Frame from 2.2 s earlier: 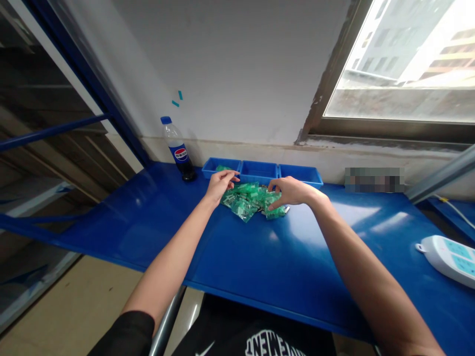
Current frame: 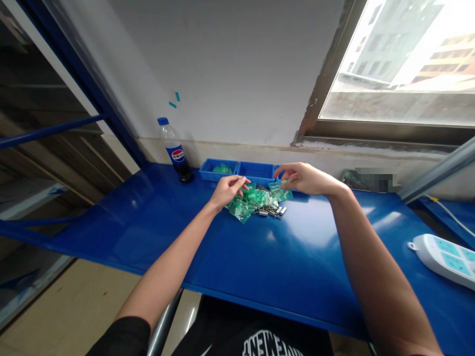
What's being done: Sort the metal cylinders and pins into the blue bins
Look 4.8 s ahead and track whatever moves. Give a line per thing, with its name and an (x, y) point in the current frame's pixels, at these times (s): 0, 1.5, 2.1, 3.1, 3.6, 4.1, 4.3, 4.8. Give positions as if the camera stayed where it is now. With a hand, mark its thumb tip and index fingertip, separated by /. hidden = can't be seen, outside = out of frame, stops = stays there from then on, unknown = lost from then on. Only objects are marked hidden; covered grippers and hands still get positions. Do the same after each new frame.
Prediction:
small bag of green parts: (280, 190) (232, 170) (228, 169) hidden hidden hidden hidden hidden
small bag of green parts: (254, 195) (254, 195) (257, 187) (228, 167) (228, 169) hidden hidden hidden
small bag of green parts: hidden hidden hidden (247, 191) (247, 191) (252, 186) (257, 181) (231, 164)
left hand: (248, 178)/(250, 184) (238, 173)/(241, 175) (251, 183)/(252, 181) (234, 168)/(233, 178) (243, 184)/(245, 183) (245, 191)/(249, 184) (253, 188)/(252, 185) (232, 169)/(232, 170)
right hand: (280, 188)/(274, 180) (264, 196)/(258, 192) (264, 179)/(263, 179) (262, 175)/(263, 172) (260, 193)/(253, 185) (260, 180)/(256, 180) (262, 173)/(262, 173) (260, 176)/(259, 176)

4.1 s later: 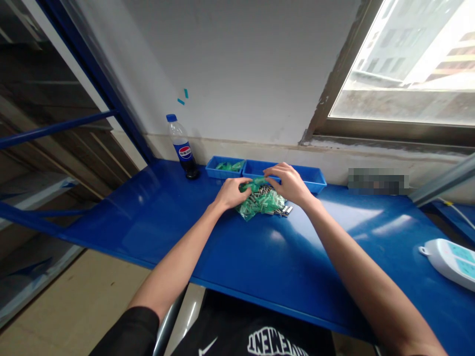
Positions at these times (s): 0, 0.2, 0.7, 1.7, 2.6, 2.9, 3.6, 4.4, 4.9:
small bag of green parts: (258, 184) (264, 179) (238, 161) (231, 166) hidden hidden hidden hidden hidden
small bag of green parts: (275, 201) (275, 201) (275, 201) (275, 200) (266, 185) (241, 168) (231, 165) hidden hidden
small bag of green parts: hidden hidden (267, 205) (267, 205) (267, 205) (267, 205) (269, 201) (261, 184) (234, 167)
left hand: (251, 189)/(255, 182) (259, 187)/(258, 183) (238, 166)/(238, 168) (260, 191)/(261, 188) (263, 183)/(261, 187) (239, 166)/(239, 168) (253, 180)/(255, 182) (260, 182)/(257, 181) (232, 173)/(240, 170)
right hand: (267, 179)/(262, 178) (269, 171)/(269, 171) (266, 175)/(265, 174) (274, 202)/(267, 189) (268, 178)/(266, 167) (264, 196)/(266, 188) (267, 203)/(264, 192) (263, 182)/(268, 180) (264, 182)/(266, 182)

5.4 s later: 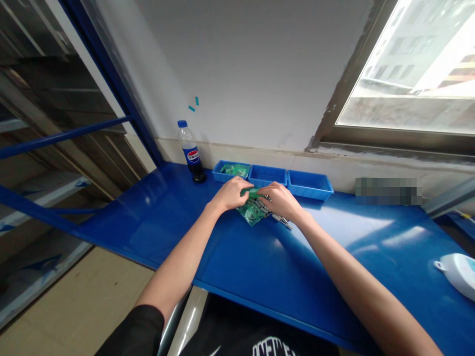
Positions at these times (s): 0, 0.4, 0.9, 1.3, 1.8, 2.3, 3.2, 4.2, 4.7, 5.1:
small bag of green parts: (253, 194) (257, 194) (262, 185) (242, 170) (239, 169) (239, 169) hidden hidden hidden hidden
small bag of green parts: hidden hidden hidden (252, 195) (252, 195) (252, 193) (238, 169) (237, 167) (237, 167) hidden
small bag of green parts: hidden hidden hidden hidden hidden hidden (241, 196) (244, 196) (258, 184) (240, 169)
left hand: (247, 191)/(255, 187) (251, 197)/(257, 190) (258, 183)/(260, 177) (235, 171)/(242, 168) (240, 180)/(250, 179) (252, 184)/(258, 180) (231, 176)/(238, 174) (243, 192)/(245, 190) (253, 178)/(254, 177) (243, 172)/(245, 171)
right hand: (261, 198)/(255, 196) (263, 195)/(259, 190) (260, 186)/(262, 185) (263, 184)/(263, 181) (261, 198)/(252, 192) (264, 189)/(258, 189) (266, 177)/(267, 175) (268, 175)/(267, 175) (260, 183)/(262, 179) (264, 182)/(265, 180)

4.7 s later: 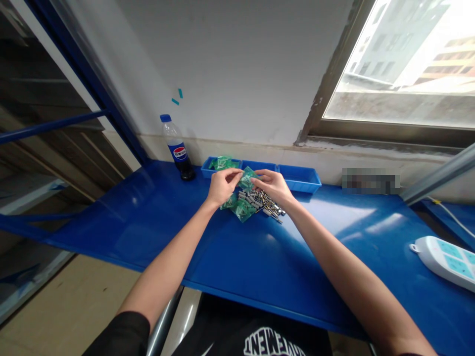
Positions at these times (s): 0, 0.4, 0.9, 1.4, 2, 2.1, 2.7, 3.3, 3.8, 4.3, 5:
small bag of green parts: (247, 180) (229, 165) (225, 163) (225, 163) hidden hidden hidden hidden hidden hidden hidden
small bag of green parts: (229, 202) (229, 202) (229, 202) (227, 199) (245, 184) (247, 186) (227, 164) (224, 164) (224, 164) hidden hidden
small bag of green parts: (243, 210) (243, 210) (243, 210) (243, 210) (243, 210) (243, 210) (243, 210) (243, 210) (243, 204) (246, 187) (219, 163)
left hand: (243, 174)/(244, 174) (232, 168)/(234, 167) (228, 176)/(234, 172) (231, 201)/(231, 189) (246, 182)/(245, 175) (249, 185)/(247, 178) (226, 172)/(235, 168) (240, 190)/(239, 186) (245, 202)/(242, 189) (246, 185)/(240, 176) (218, 176)/(222, 170)
right hand: (250, 179)/(252, 175) (254, 178)/(255, 176) (256, 175)/(255, 175) (255, 174)/(255, 176) (248, 181)/(250, 181) (248, 182)/(251, 183) (254, 177)/(255, 179) (255, 177)/(254, 179) (254, 177)/(254, 179) (247, 187)/(249, 187) (227, 166)/(227, 164)

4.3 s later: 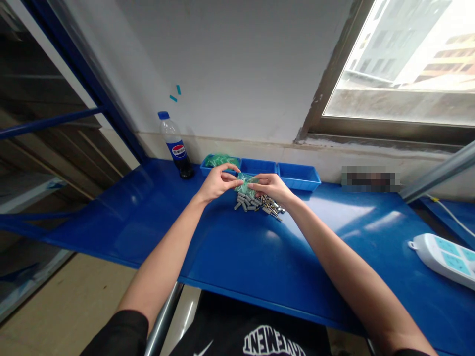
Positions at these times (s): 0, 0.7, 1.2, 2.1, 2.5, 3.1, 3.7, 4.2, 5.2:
small bag of green parts: (246, 185) (218, 161) stops
small metal cylinder: hidden hidden hidden hidden hidden (238, 189) (255, 183) (275, 173) hidden
left hand: (246, 183)/(240, 174) (218, 175)/(222, 168) (217, 173)/(221, 169) (242, 190)/(252, 188) (238, 191)/(245, 191) (237, 189)/(237, 188) (256, 187)/(250, 185) (240, 191)/(244, 191) (246, 185)/(247, 179)
right hand: (247, 186)/(249, 186) (226, 164)/(227, 162) (227, 160)/(232, 161) (270, 162)/(267, 169) (276, 172)/(272, 178) (272, 172)/(269, 178) (258, 183)/(256, 182) (274, 172)/(274, 173) (267, 178)/(264, 177)

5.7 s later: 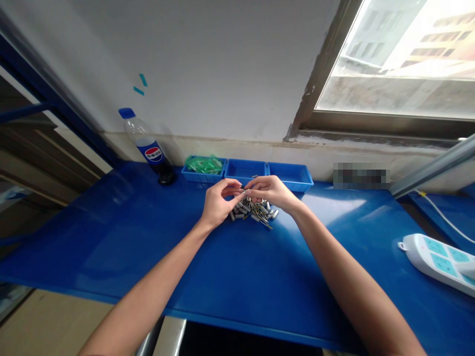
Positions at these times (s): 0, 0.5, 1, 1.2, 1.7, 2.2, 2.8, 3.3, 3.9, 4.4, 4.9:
small metal cylinder: (244, 190) (253, 172) (247, 173) stops
small metal cylinder: hidden hidden (229, 202) (232, 190) (243, 191) (256, 173) hidden hidden hidden hidden hidden
small metal cylinder: hidden hidden hidden hidden hidden (229, 205) (235, 188) (243, 194) (254, 175) hidden hidden
small metal cylinder: hidden hidden hidden hidden hidden hidden hidden hidden (230, 207) (229, 201) (240, 191)
left hand: (247, 195)/(240, 188) (232, 204)/(238, 204) (229, 202)/(235, 200) (233, 195)/(234, 187) (245, 199)/(240, 188) (231, 207)/(234, 203) (239, 193)/(234, 186) (246, 200)/(238, 184) (233, 209)/(236, 207) (231, 203)/(234, 201) (243, 194)/(236, 192)
right hand: (245, 193)/(245, 191) (258, 178)/(255, 168) (259, 177)/(256, 174) (256, 181)/(253, 178) (247, 195)/(243, 192) (259, 177)/(256, 170) (254, 184)/(251, 182) (244, 197)/(243, 193) (256, 182)/(253, 172) (255, 182)/(251, 178) (244, 188)/(243, 188)

